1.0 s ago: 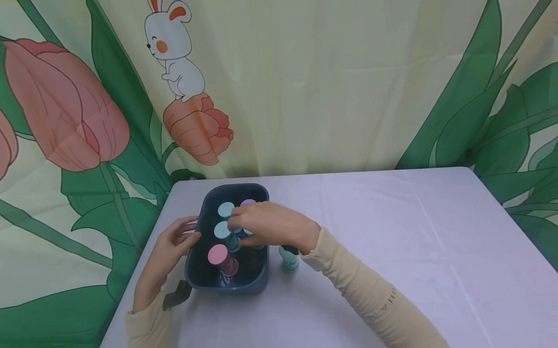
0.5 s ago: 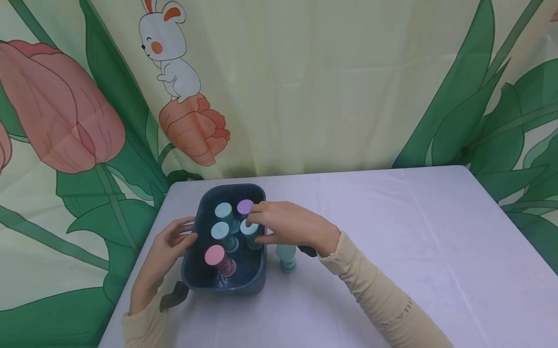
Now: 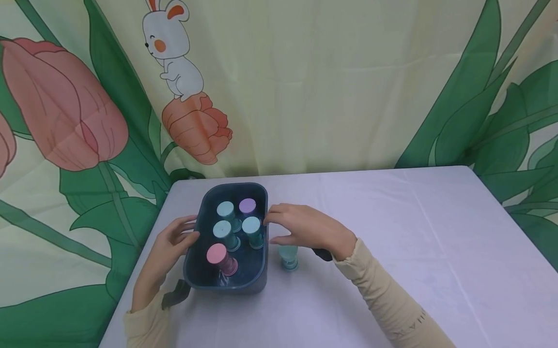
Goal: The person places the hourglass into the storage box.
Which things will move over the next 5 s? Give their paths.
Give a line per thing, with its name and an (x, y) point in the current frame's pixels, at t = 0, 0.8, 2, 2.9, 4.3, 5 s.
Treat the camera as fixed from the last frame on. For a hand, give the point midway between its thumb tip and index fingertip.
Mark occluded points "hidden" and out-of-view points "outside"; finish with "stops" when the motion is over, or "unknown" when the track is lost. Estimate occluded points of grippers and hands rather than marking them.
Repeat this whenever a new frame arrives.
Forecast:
teal hourglass: (289, 255) (289, 255) (287, 248) (288, 227) (276, 216) (261, 219)
right hand: (271, 236) (281, 249) (283, 248) (284, 225) (273, 213) (257, 217)

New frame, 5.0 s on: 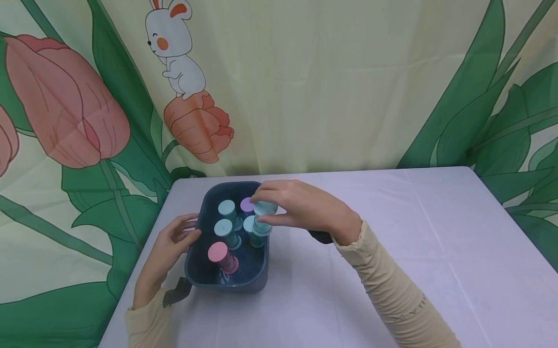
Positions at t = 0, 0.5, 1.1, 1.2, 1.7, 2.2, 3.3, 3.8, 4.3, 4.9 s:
teal hourglass: (263, 217) (254, 226) (253, 238) (253, 241) (250, 248) (249, 255) stops
right hand: (259, 216) (248, 223) (247, 237) (247, 240) (243, 248) (241, 257) (241, 259) (238, 247) (250, 224) (288, 199)

